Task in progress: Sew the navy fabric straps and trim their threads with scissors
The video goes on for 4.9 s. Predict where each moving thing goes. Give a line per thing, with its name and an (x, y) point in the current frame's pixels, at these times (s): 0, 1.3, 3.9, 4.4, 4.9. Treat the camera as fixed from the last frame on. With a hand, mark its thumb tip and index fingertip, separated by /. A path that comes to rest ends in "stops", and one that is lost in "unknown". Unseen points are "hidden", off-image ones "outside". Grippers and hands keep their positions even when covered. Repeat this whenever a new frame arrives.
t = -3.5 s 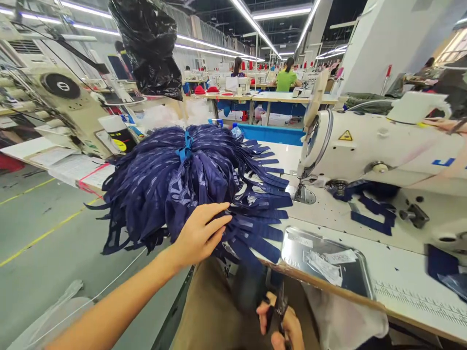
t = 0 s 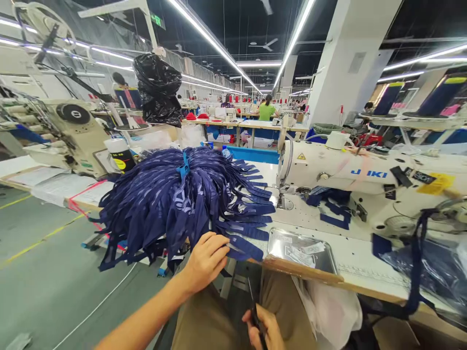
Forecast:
black-handled scissors: (255, 313) (243, 252) hidden hidden (243, 247)
left hand: (224, 252)/(231, 252) (232, 237)/(237, 235) (187, 159)/(187, 156) (246, 235)/(252, 232) (239, 202)/(240, 203)
right hand: (250, 322)/(241, 317) (248, 251)/(230, 268) unknown

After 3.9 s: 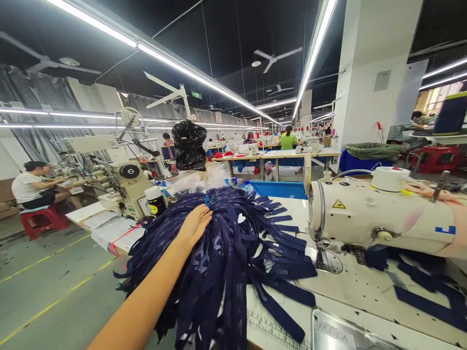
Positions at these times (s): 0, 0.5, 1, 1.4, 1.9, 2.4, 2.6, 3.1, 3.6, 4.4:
black-handled scissors: hidden hidden outside (264, 327) (260, 337) (262, 325) (279, 322) (271, 277) (268, 277) (273, 279)
navy strap with white label: hidden hidden (257, 273) (248, 275) (240, 272) (237, 272) (238, 270) (242, 275) (241, 277) (243, 274)
left hand: (208, 207)/(209, 204) (278, 320)/(287, 316) (264, 268)/(266, 267) (254, 271)/(258, 267) (243, 266)/(244, 264) (240, 266)/(243, 264) (242, 266)/(247, 265) (244, 271)/(247, 273) (247, 290)/(247, 264) (245, 281)/(239, 255)

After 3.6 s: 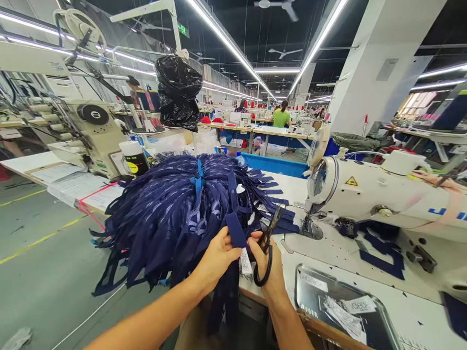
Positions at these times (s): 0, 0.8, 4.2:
black-handled scissors: (266, 240) (270, 242) (277, 262)
tied bundle of navy straps: (191, 210) (191, 210) (209, 217)
left hand: (248, 251)/(246, 229) (247, 244)/(238, 220) (203, 177)/(197, 174)
right hand: (251, 240)/(252, 237) (251, 245)/(253, 238) (259, 262)/(258, 257)

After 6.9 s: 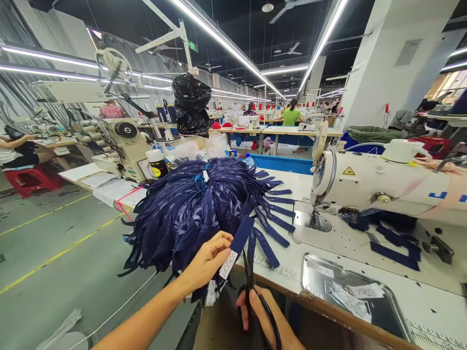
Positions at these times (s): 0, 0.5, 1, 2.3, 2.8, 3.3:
black-handled scissors: (250, 287) (249, 274) (250, 272) (263, 278) (257, 265) (265, 267)
navy strap with white label: (237, 246) (241, 245) (241, 245) (244, 261) (240, 259) (241, 258)
left hand: (234, 249)/(234, 261) (241, 251)/(239, 262) (241, 250)/(239, 262) (251, 230)/(239, 241) (248, 230)/(238, 241) (248, 225)/(238, 240)
right hand: (252, 292)/(240, 305) (252, 269)/(239, 292) (255, 268)/(240, 291) (266, 280)/(247, 295) (263, 258)/(245, 282) (268, 267)/(249, 282)

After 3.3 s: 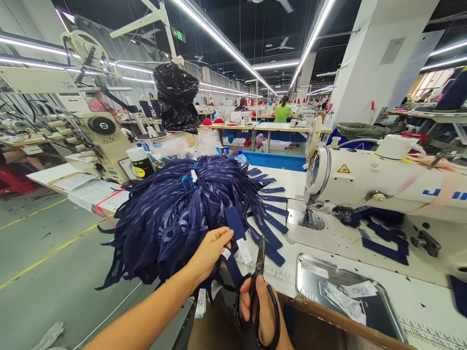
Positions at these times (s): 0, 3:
left hand: (239, 231)/(230, 247) (247, 216)/(251, 220)

